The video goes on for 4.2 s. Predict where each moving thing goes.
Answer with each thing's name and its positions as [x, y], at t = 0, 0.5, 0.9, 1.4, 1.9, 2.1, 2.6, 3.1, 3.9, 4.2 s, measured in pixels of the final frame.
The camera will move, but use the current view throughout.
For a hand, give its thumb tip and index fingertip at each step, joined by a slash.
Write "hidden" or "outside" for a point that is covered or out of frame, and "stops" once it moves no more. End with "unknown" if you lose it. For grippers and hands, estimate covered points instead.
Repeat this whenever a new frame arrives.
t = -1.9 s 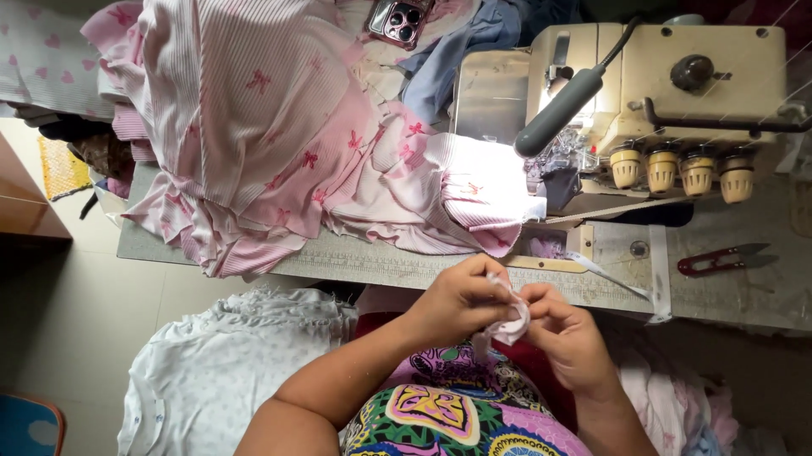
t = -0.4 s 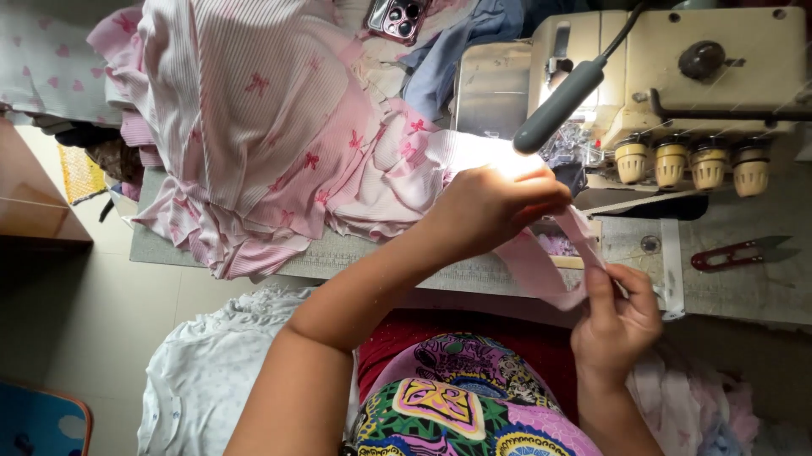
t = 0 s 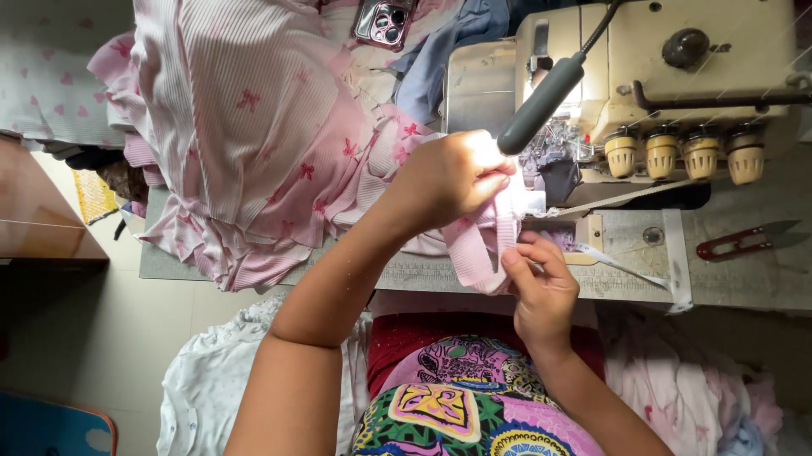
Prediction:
pink ribbed bow-print garment: [412, 190] [415, 189] [424, 188] [443, 191] [372, 173] [372, 173] [372, 173] [441, 178] [423, 197] [441, 197]
pink fabric neckband strip: [488, 241] [491, 229] [509, 212] [501, 201] [469, 225] [488, 253] [499, 261] [536, 256] [500, 257] [495, 258]
left hand: [504, 181]/[501, 177] [509, 171]/[498, 160] [510, 126]/[509, 122] [477, 119]/[498, 114] [433, 198]/[438, 210] [458, 262]/[475, 252] [461, 319]/[479, 327] [408, 153]/[413, 143] [469, 298]/[475, 299] [459, 306]/[462, 296]
right hand: [508, 253]/[515, 250] [513, 248]/[543, 235] [540, 226]/[572, 222] [535, 218]/[550, 221] [501, 271]/[505, 270] [495, 318]/[512, 294] [496, 357]/[499, 337] [552, 332]/[551, 315] [488, 308]/[484, 303] [480, 314]/[475, 302]

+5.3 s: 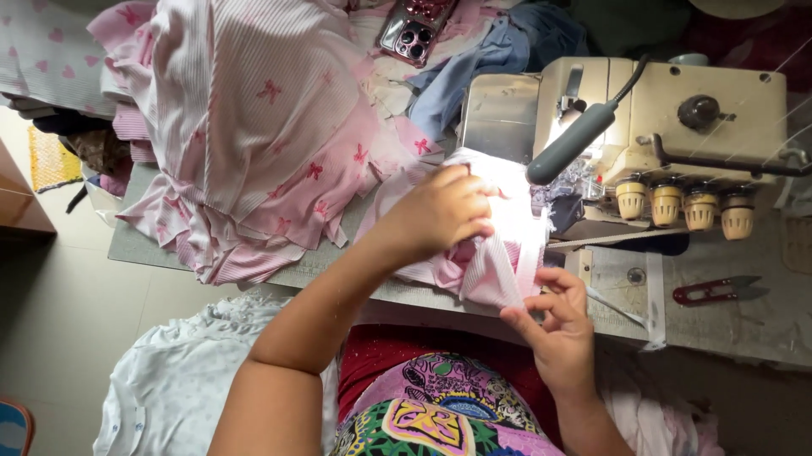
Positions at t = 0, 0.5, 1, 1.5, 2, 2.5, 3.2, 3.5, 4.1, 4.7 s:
pink ribbed bow-print garment: [476, 247] [491, 233] [484, 235] [440, 222] [471, 247] [467, 241] [481, 168] [454, 169] [438, 209] [424, 234]
pink fabric neckband strip: [518, 266] [527, 266] [522, 254] [493, 275] [529, 271] [529, 281] [531, 220] [531, 212] [524, 234] [420, 263]
left hand: [493, 230]/[481, 222] [496, 251]/[483, 241] [490, 232]/[481, 225] [466, 344]/[452, 331] [425, 296]/[431, 217] [410, 257]/[406, 240] [427, 137]/[422, 121] [376, 195]/[371, 170] [428, 145]/[424, 154] [367, 278]/[367, 284]
right hand: [510, 310]/[523, 309] [549, 256]/[542, 261] [533, 259]/[554, 261] [464, 372]/[492, 334] [479, 355]/[507, 351] [496, 396]/[533, 389] [515, 251]/[535, 259] [523, 253]/[532, 242] [542, 233]/[543, 223] [445, 255]/[433, 252]

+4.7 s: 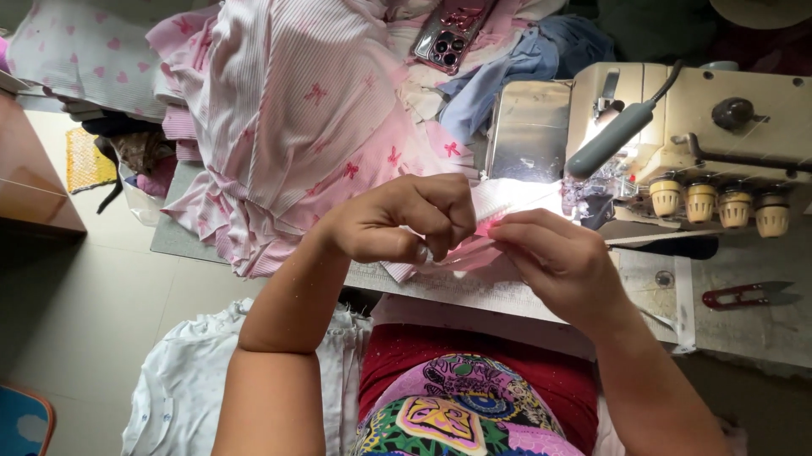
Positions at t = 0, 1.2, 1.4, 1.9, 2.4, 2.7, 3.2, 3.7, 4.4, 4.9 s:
pink ribbed bow-print garment: [488, 215] [503, 175] [522, 191] [500, 206] [510, 229] [511, 217] [521, 180] [485, 207] [496, 188] [494, 202]
pink fabric neckband strip: [476, 247] [563, 254] [563, 240] [541, 247] [560, 293] [565, 269] [561, 199] [548, 224] [556, 200] [562, 232]
left hand: [432, 255]/[427, 263] [529, 227]/[513, 230] [518, 185]/[522, 175] [512, 327]/[524, 334] [522, 256]/[529, 250] [530, 225]/[533, 217] [513, 157]/[526, 161] [543, 307]/[528, 287] [539, 224]/[536, 225] [547, 252]/[561, 240]
right hand: [496, 242]/[486, 239] [568, 298]/[565, 291] [564, 278]/[567, 265] [526, 308]/[526, 287] [566, 391]/[556, 382] [571, 342]/[562, 335] [574, 246]/[568, 243] [561, 264]/[549, 257] [579, 239]/[562, 234] [569, 287]/[562, 282]

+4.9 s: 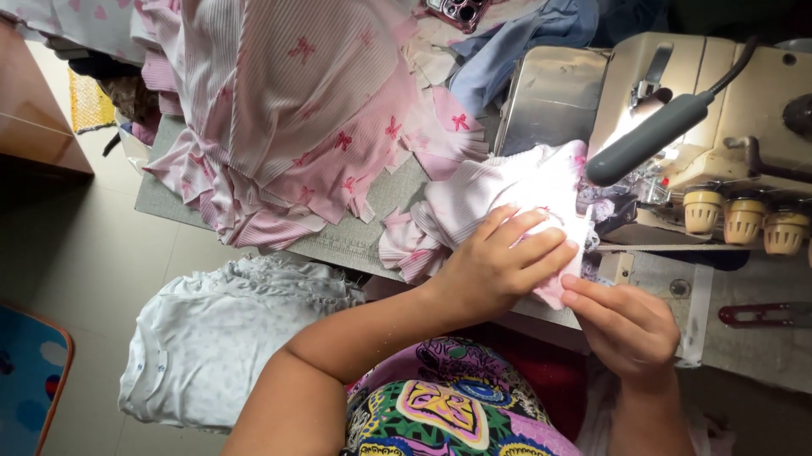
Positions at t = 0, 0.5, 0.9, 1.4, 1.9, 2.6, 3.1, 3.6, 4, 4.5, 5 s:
pink ribbed bow-print garment: [495, 203] [504, 156] [485, 227] [430, 89] hidden hidden hidden outside stops
pink fabric neckband strip: [571, 241] [567, 157] [507, 224] hidden hidden hidden hidden hidden hidden hidden hidden
pink fabric neckband strip: hidden hidden hidden hidden [486, 318] [475, 343] [502, 391] [549, 346] [587, 242] [602, 213] [536, 285]
left hand: [551, 262]/[569, 250] [554, 211]/[557, 182] [533, 284]/[535, 279] [392, 77]/[364, 36] [364, 312]/[370, 314] [364, 311]/[355, 288] [488, 403]/[500, 369] [514, 333]/[518, 329] [554, 219]/[550, 212] [561, 167]/[558, 168] [511, 311]/[512, 305]
right hand: [571, 303]/[563, 297] [551, 261]/[546, 252] [581, 268]/[588, 270] [576, 368]/[572, 372] [598, 363]/[612, 366] [603, 381]/[607, 373] [496, 392]/[501, 371] [589, 351]/[598, 337] [632, 249]/[649, 242] [640, 212]/[662, 215] [570, 271]/[543, 258]

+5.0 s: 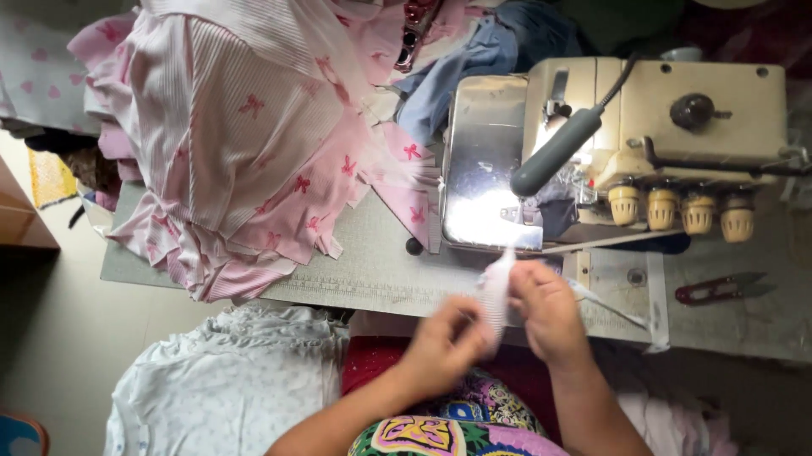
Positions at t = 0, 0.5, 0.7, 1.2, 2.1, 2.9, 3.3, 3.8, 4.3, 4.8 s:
pink fabric neckband strip: [496, 294] [680, 385] hidden hidden outside [517, 327] [520, 325] [522, 322] [525, 320] [507, 348]
pink ribbed bow-print garment: hidden [651, 446] [651, 446] [632, 422] [486, 453] [402, 207] [427, 222] stops
left hand: [476, 321]/[477, 316] [524, 353]/[531, 346] [538, 374]/[545, 370] [542, 409]/[542, 402] [353, 364]/[364, 292] [506, 167]/[515, 157] unknown
right hand: [523, 276]/[501, 267] [685, 347]/[706, 327] [672, 395]/[680, 391] [636, 385]/[635, 383] outside [541, 263]/[520, 254] unknown

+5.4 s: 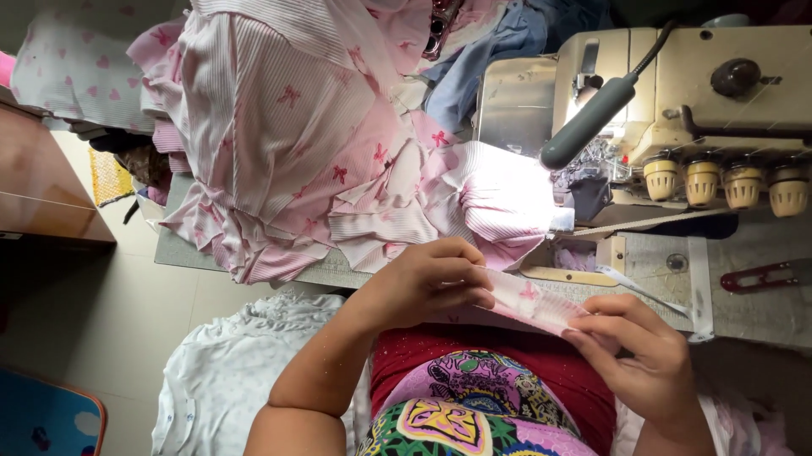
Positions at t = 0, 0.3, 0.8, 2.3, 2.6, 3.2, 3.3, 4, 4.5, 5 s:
pink fabric neckband strip: [533, 304] [526, 298] [521, 252] [536, 212] [524, 202] [547, 247] [552, 244] [570, 268] [512, 258] [547, 276]
pink ribbed bow-print garment: [444, 209] [444, 209] [444, 209] [477, 199] [476, 195] [447, 169] [447, 169] [470, 197] [454, 225] [490, 246]
left hand: [486, 299]/[487, 293] [492, 268]/[488, 256] [536, 201]/[522, 202] [543, 130]/[540, 121] [475, 182]/[492, 185] [503, 241]/[515, 243] [503, 248]/[518, 251] [440, 161]/[452, 159] [468, 330]/[489, 318] [513, 324]/[545, 312]
right hand: [570, 334]/[574, 326] [569, 307]/[583, 311] [538, 260]/[544, 253] [564, 231]/[580, 239] [514, 246]/[544, 230] [548, 271]/[562, 270] [549, 278]/[550, 278] [581, 357]/[581, 341] [505, 305]/[508, 297] [522, 331]/[519, 325]

